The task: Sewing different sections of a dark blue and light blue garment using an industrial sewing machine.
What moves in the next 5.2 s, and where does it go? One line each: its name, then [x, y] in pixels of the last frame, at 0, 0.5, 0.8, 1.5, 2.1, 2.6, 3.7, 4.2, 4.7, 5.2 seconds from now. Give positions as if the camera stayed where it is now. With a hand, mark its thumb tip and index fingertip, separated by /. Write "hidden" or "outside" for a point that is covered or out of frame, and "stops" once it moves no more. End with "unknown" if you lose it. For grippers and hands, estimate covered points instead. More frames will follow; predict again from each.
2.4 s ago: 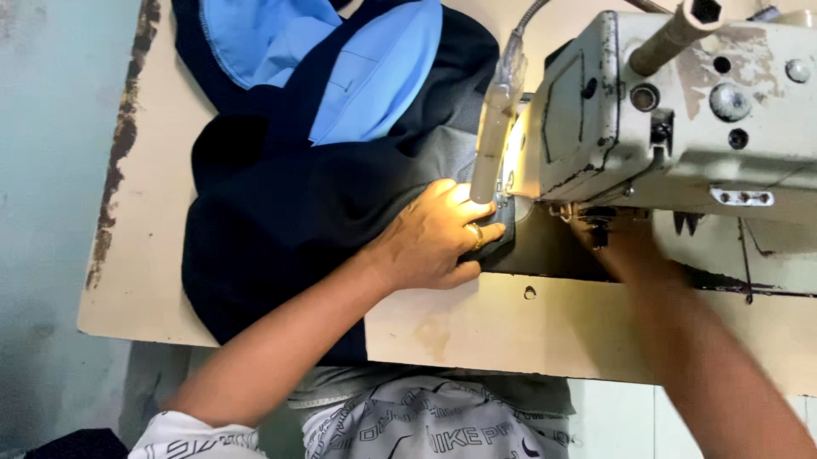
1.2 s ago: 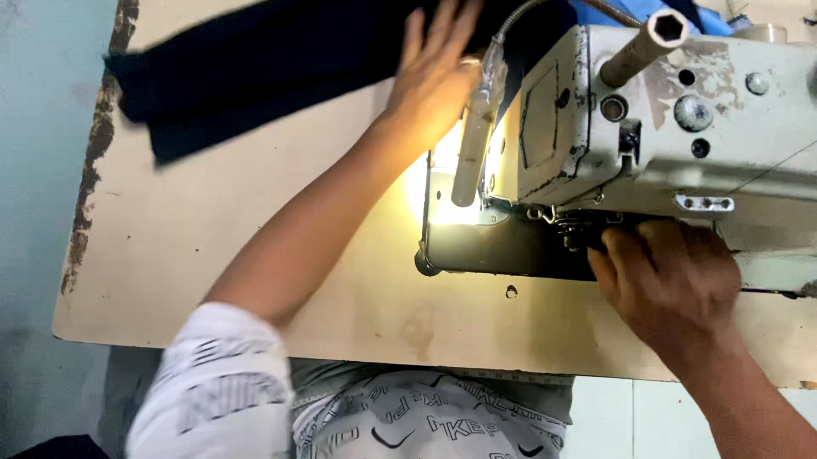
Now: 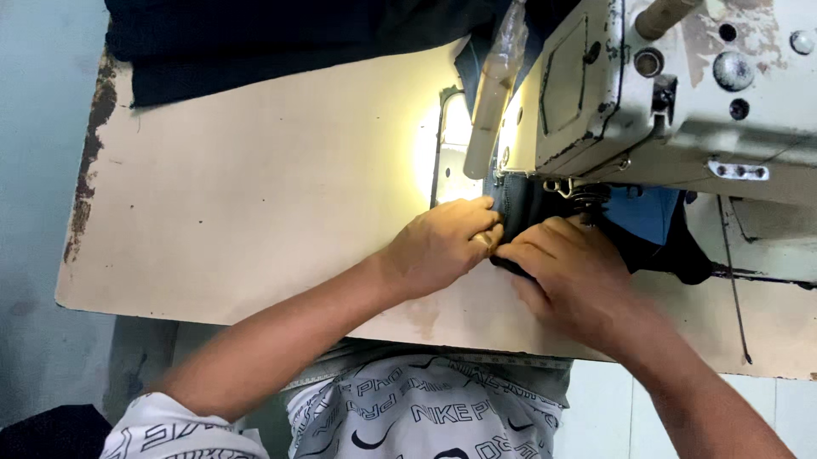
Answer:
left hand: [501, 235]/[485, 238] [499, 232]/[486, 237] [495, 236]/[494, 235] [494, 218]/[500, 216] [489, 216]/[487, 227] [495, 255]/[478, 264] [491, 228]/[488, 229] [498, 245]/[483, 251] [503, 235]/[480, 250] [498, 255]/[473, 268]
right hand: [511, 278]/[498, 253] [510, 235]/[506, 204] [513, 233]/[502, 200] [517, 209]/[509, 177] [577, 273]/[579, 264] [495, 316]/[534, 316] [531, 198]/[521, 183] [529, 227]/[519, 208] [507, 312]/[543, 297] [513, 244]/[503, 211]

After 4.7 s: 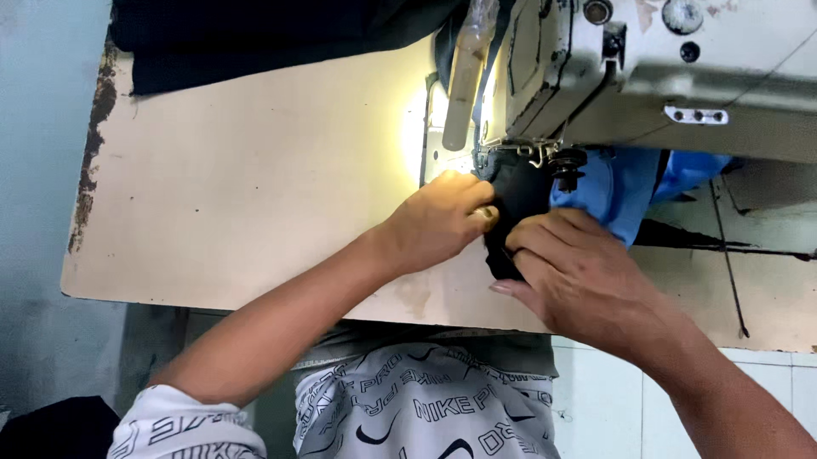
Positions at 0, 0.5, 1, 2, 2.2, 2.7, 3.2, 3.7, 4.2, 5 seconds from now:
dark blue and light blue garment: [449, 45] [442, 45] [442, 44] [446, 35] [445, 41] [445, 36] [446, 25] [449, 25] [450, 18] [448, 17]
left hand: [488, 209]/[467, 225] [483, 228]/[460, 242] [475, 227]/[457, 235] [458, 233]/[468, 221] [453, 238]/[475, 213] [451, 234]/[474, 211] [453, 215]/[477, 192] [456, 205]/[482, 178] [456, 201]/[483, 175] [443, 176]/[460, 163]
right hand: [494, 283]/[528, 267] [496, 215]/[486, 183] [508, 207]/[492, 181] [536, 199]/[493, 149] [521, 200]/[485, 161] [525, 207]/[479, 172] [528, 192]/[490, 147] [518, 183]/[499, 149] [506, 173]/[500, 153] [531, 202]/[522, 160]

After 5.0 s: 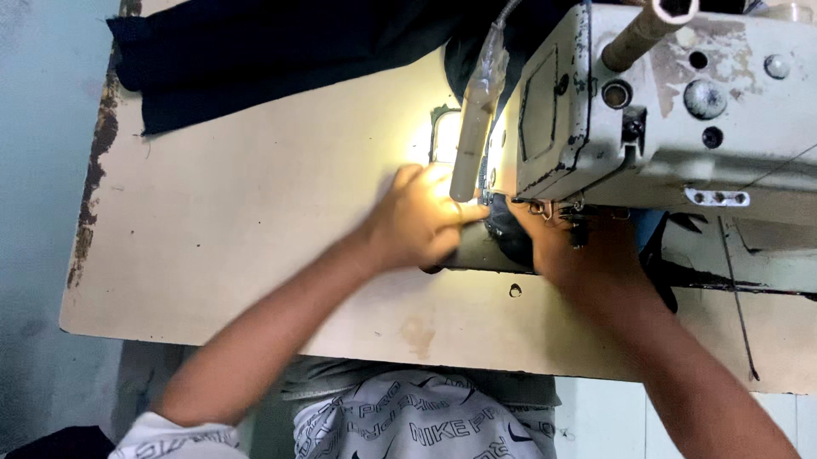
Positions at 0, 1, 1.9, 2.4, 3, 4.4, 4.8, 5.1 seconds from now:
dark blue and light blue garment: [456, 57] [323, 122] [341, 196] [347, 209] [350, 217] [348, 218] [349, 215] [350, 204]
left hand: [449, 214]/[467, 201] [372, 256]/[372, 250] [461, 299]/[472, 223] [491, 305]/[483, 230] [509, 303]/[485, 236] [483, 327]/[461, 304] [519, 287]/[523, 269] [483, 230]/[490, 235]
right hand: [539, 241]/[529, 198] [551, 198]/[562, 190] [531, 221]/[517, 210] [518, 235]/[495, 222] [521, 224]/[499, 216] [515, 251]/[486, 244] [508, 259]/[506, 248] [502, 261]/[496, 261]

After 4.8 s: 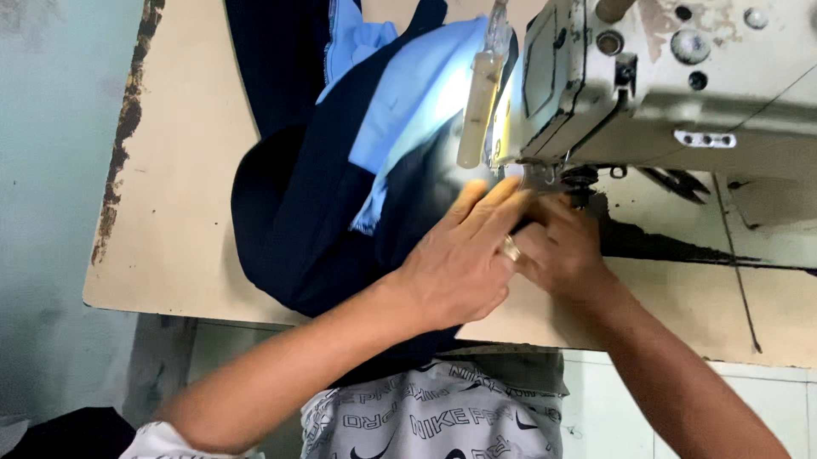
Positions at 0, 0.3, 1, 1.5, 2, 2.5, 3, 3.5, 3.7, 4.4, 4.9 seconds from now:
dark blue and light blue garment: [360, 185] [361, 176] [345, 174] [344, 175] [345, 163] [345, 151] [350, 159] [355, 156] [348, 160] [345, 158] [347, 146]
left hand: [523, 244]/[526, 229] [488, 201]/[494, 207] [481, 278]/[483, 205] [485, 273]/[482, 203] [481, 256]/[484, 185] [477, 245]/[484, 190] [475, 249]/[476, 244] [483, 203]/[480, 210] [456, 248]/[461, 224] [460, 249]/[484, 190] [461, 240]/[483, 179]
right hand: [512, 232]/[510, 222] [507, 231]/[501, 231] [491, 236]/[490, 234] [491, 233]/[494, 231] [489, 224]/[490, 221] [495, 217]/[490, 211] [493, 236]/[490, 231] [494, 241]/[495, 238] [485, 243]/[488, 241] [487, 245]/[485, 235] [487, 228]/[486, 219]

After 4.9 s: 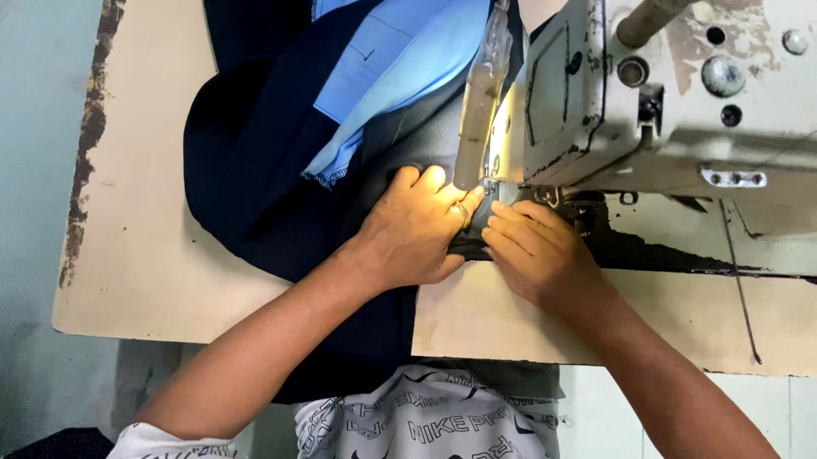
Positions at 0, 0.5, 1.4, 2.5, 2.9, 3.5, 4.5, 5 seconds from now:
dark blue and light blue garment: [332, 159] [334, 165] [336, 154] [339, 150] [338, 148] [335, 152] [281, 214] [271, 217]
black thread snips: [688, 203] [688, 203] [688, 203] [688, 203] [688, 203] [688, 203] [620, 198] [631, 229]
left hand: [456, 255]/[479, 191] [479, 241]/[471, 247] [461, 250]/[477, 228] [461, 243]/[481, 214] [464, 241]/[478, 216] [463, 241]/[479, 213] [446, 380]/[428, 367] [410, 254]/[399, 250]

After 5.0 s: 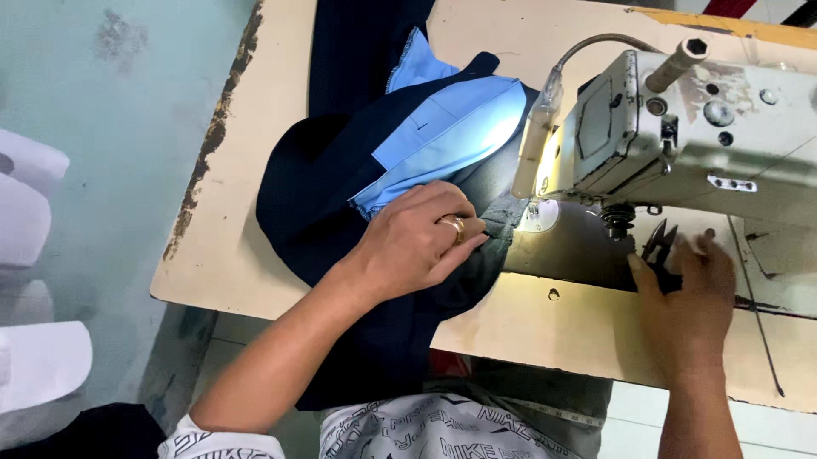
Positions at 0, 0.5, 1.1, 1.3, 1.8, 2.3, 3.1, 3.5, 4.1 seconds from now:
dark blue and light blue garment: [383, 198] [383, 203] [324, 206] [323, 212] [324, 213] [327, 218] [360, 227] stops
black thread snips: [659, 252] [660, 256] [541, 269] [494, 241] [476, 227] [480, 226] [588, 265] [581, 274] [527, 247]
left hand: [485, 234]/[475, 233] [470, 239]/[469, 231] [436, 244]/[407, 172] [434, 255]/[406, 182] [434, 255]/[406, 187] [440, 264]/[413, 193] [499, 247]/[483, 241] [493, 279]/[485, 297] [493, 290]/[494, 278]
right hand: [635, 260]/[672, 248] [648, 257]/[666, 247] [523, 280]/[532, 246] [484, 246]/[494, 221] [481, 231]/[483, 228] [450, 223]/[476, 206] [550, 251]/[549, 270] [554, 262]/[563, 249] [518, 244]/[517, 231]

